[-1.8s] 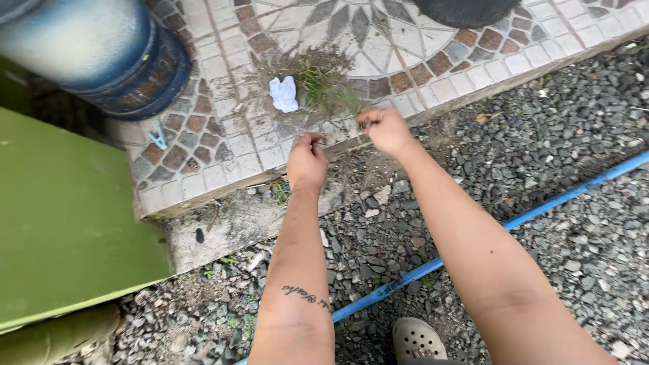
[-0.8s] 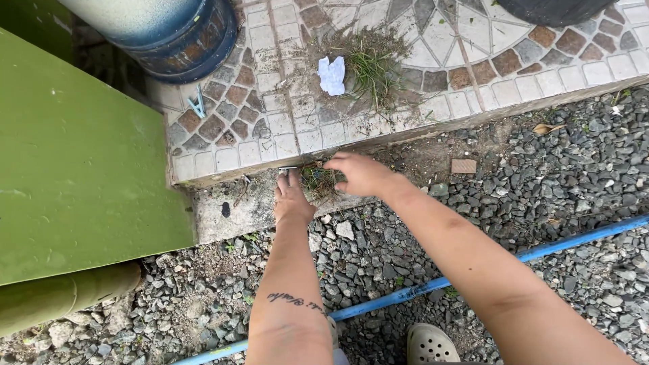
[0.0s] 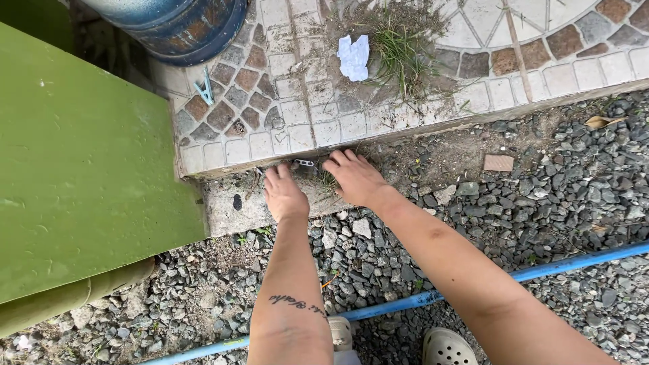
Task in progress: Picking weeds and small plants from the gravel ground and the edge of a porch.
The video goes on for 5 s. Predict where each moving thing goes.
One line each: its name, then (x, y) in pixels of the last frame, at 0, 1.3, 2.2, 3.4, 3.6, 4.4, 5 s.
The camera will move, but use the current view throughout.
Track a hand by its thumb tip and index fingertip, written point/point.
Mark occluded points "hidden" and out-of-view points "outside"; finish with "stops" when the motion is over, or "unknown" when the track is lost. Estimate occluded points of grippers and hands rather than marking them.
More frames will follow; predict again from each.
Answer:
clump of dry grass and weeds: (331, 177) hidden (337, 175) (327, 175) (327, 173) (334, 173) (350, 156)
small white scrap: (259, 170) (273, 167) hidden hidden hidden hidden hidden
left hand: (297, 192)/(282, 166) (286, 189)/(273, 171) (339, 201)/(315, 156) (306, 194)/(302, 174) (306, 193)/(299, 177) (327, 190)/(320, 162) (341, 163)/(335, 157)
right hand: (340, 193)/(327, 167) (326, 195)/(316, 180) (344, 200)/(335, 150) (344, 186)/(329, 158) (343, 182)/(331, 157) (348, 180)/(334, 162) (359, 167)/(349, 159)

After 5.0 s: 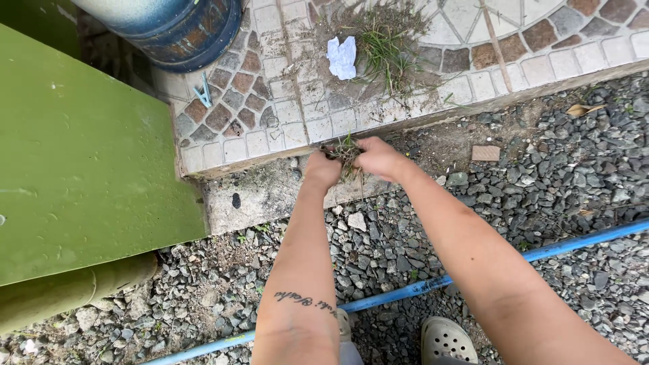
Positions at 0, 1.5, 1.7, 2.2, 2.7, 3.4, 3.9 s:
clump of dry grass and weeds: (345, 155) (379, 71) stops
left hand: (337, 163)/(331, 158) (343, 144)/(338, 141) (340, 184)/(320, 171) (338, 193)/(326, 182) (330, 188)/(321, 179) (321, 161)/(314, 154) (334, 163)/(325, 164)
right hand: (354, 166)/(344, 159) (351, 127)/(347, 110) (346, 179)/(341, 160) (339, 191)/(325, 166) (355, 181)/(345, 172) (374, 159)/(374, 134) (366, 169)/(370, 148)

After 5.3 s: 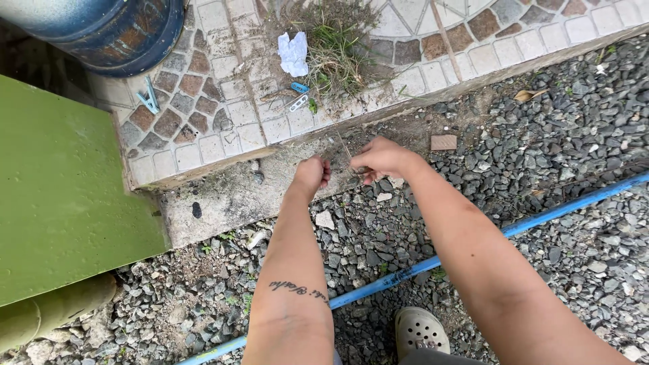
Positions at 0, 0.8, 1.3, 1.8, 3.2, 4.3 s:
thin dry grass stalks: (346, 148) (311, 159) (311, 162) (301, 162) (302, 162) hidden
left hand: (320, 159)/(329, 168) (327, 150)/(337, 166) (328, 157)/(336, 170) (320, 156)/(330, 167) (325, 156)/(326, 170) (321, 143)/(321, 163)
right hand: (353, 163)/(359, 167) (362, 144)/(356, 140) (368, 185)/(372, 179) (336, 159)/(338, 153) (340, 148)/(346, 147) (341, 187)/(320, 165)

